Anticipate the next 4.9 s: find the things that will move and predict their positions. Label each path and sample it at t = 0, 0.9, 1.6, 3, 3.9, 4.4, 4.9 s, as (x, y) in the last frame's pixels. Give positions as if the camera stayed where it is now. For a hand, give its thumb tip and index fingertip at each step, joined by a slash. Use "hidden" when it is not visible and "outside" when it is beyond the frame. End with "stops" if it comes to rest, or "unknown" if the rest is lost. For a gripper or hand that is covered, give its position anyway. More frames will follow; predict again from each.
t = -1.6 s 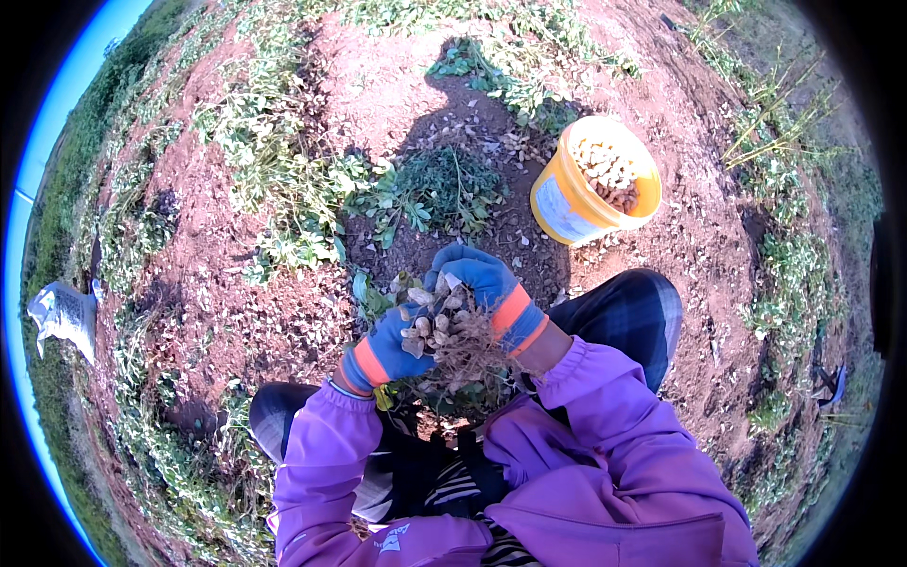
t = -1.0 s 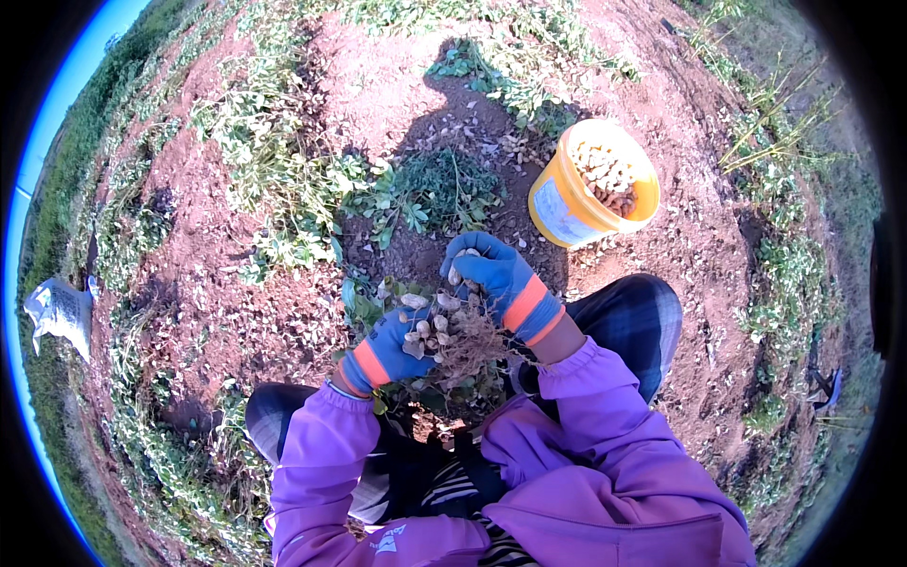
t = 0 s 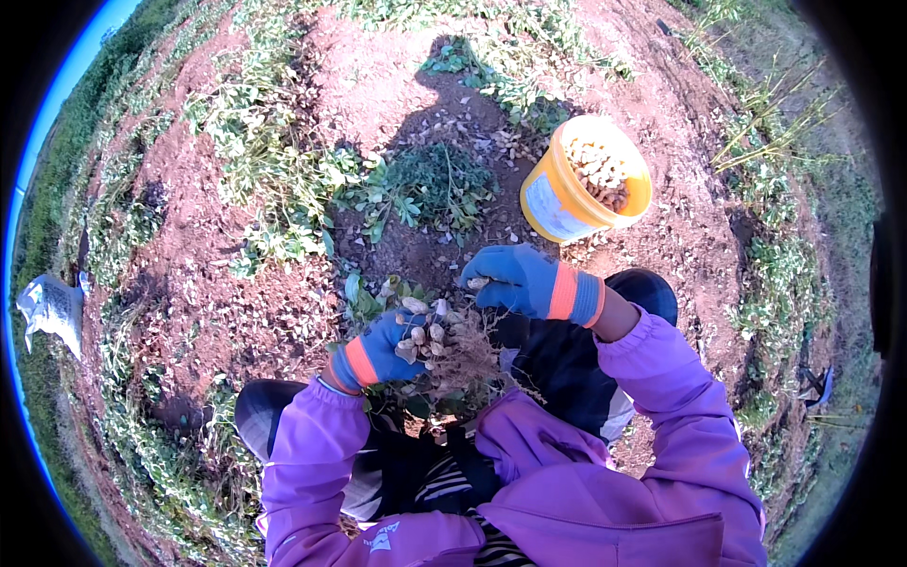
uprooted peanut plant with pods and leaves: (442, 352) (438, 352) (443, 345) (426, 339) (424, 337) (428, 320) (426, 324)
left hand: (427, 367)/(438, 342) (429, 362)/(441, 343) (435, 352)/(449, 314) (422, 343)/(409, 329) (419, 337)/(416, 315) (424, 322)/(419, 300) (398, 305)/(392, 284)
right hand: (483, 297)/(470, 279) (502, 207)/(491, 191) (438, 227)/(434, 233) (424, 291)/(421, 281) (425, 274)/(417, 263) (451, 228)/(450, 213) (617, 131)/(628, 113)

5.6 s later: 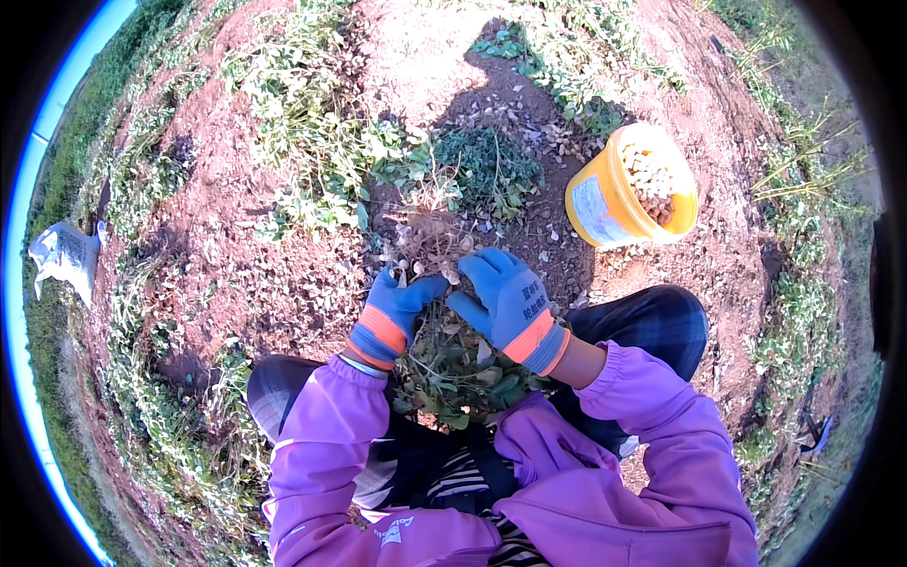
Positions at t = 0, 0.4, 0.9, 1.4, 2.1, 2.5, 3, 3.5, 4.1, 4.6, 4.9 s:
uprooted peanut plant with pods and leaves: (445, 323) (447, 328) (455, 321) (451, 326) (438, 329) (441, 330) (443, 292) (449, 307) (439, 314) (450, 326) (451, 332)
left hand: (443, 284)/(441, 259) (444, 290)/(441, 262) (419, 279)/(426, 259) (430, 282)/(432, 261) (432, 283)/(430, 268) (441, 285)/(434, 271) (395, 248)/(409, 243) (408, 268)/(417, 253) (408, 281)/(444, 249) (401, 286)/(436, 272) (405, 298)/(441, 281)
right hand: (459, 296)/(468, 271) (459, 281)/(464, 273) (533, 221)/(522, 223) (469, 280)/(462, 264) (454, 310)/(459, 299) (453, 312)/(460, 314) (450, 332)/(448, 336) (500, 255)/(494, 244) (448, 330)/(444, 304) (470, 282)/(465, 252) (461, 291)/(455, 271)

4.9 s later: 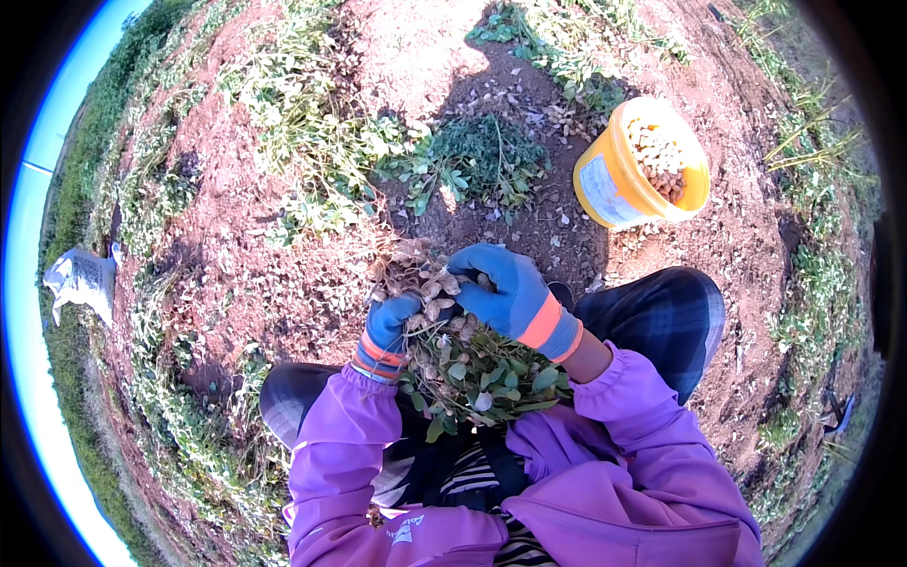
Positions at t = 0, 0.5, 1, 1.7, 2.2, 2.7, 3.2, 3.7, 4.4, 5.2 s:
uprooted peanut plant with pods and leaves: (453, 329) (451, 335) (451, 333) (453, 332) (458, 334) (455, 354) (455, 355) (458, 356) stops
left hand: (405, 298)/(443, 277) (419, 306)/(439, 268) (420, 308)/(444, 272) (416, 306)/(443, 285) (437, 322)/(456, 284) (415, 338)/(440, 280) (426, 328)/(439, 278) (424, 341)/(447, 294) (434, 343)/(462, 286) (440, 366)/(471, 312)
right hand: (460, 287)/(454, 267) (480, 272)/(466, 269) (482, 271)/(474, 272) (464, 287)/(457, 266) (516, 230)/(515, 229) (669, 125)/(683, 104) (455, 313)/(440, 296) (518, 233)/(500, 233) (447, 294)/(431, 270) (462, 300)/(452, 283)

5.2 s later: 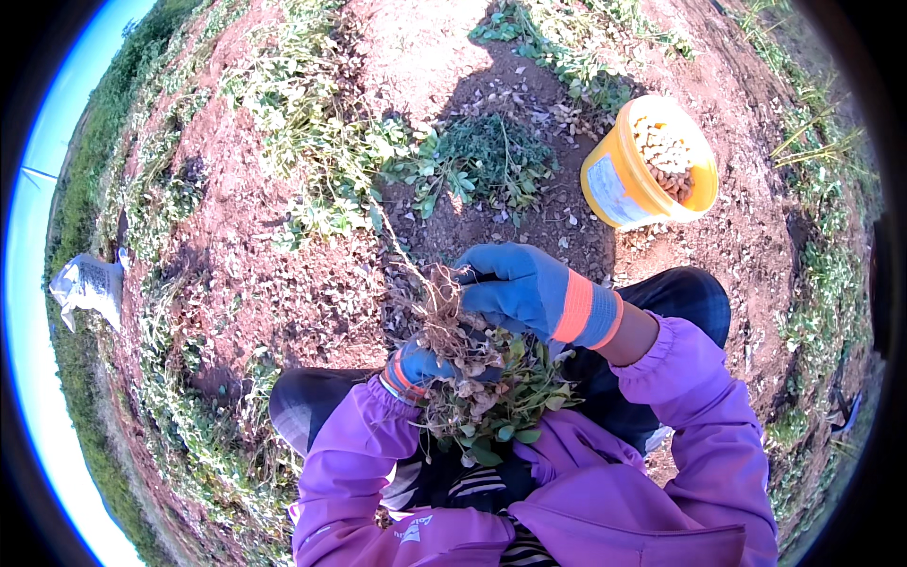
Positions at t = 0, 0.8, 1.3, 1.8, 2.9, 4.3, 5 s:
uprooted peanut plant with pods and leaves: (473, 363) (469, 371) (469, 374) (465, 376) (454, 358) (459, 354) (465, 349)
left hand: (449, 373)/(480, 318) (433, 367)/(466, 316) (451, 369)/(479, 319) (442, 365)/(471, 323) (374, 306)/(426, 280) (409, 290)/(429, 265) (417, 300)/(437, 277)
right hand: (470, 309)/(460, 291) (472, 324)/(445, 287) (474, 320)/(456, 306) (466, 304)/(453, 295) (487, 330)/(466, 313) (479, 344)/(471, 319) (484, 319)/(476, 302)

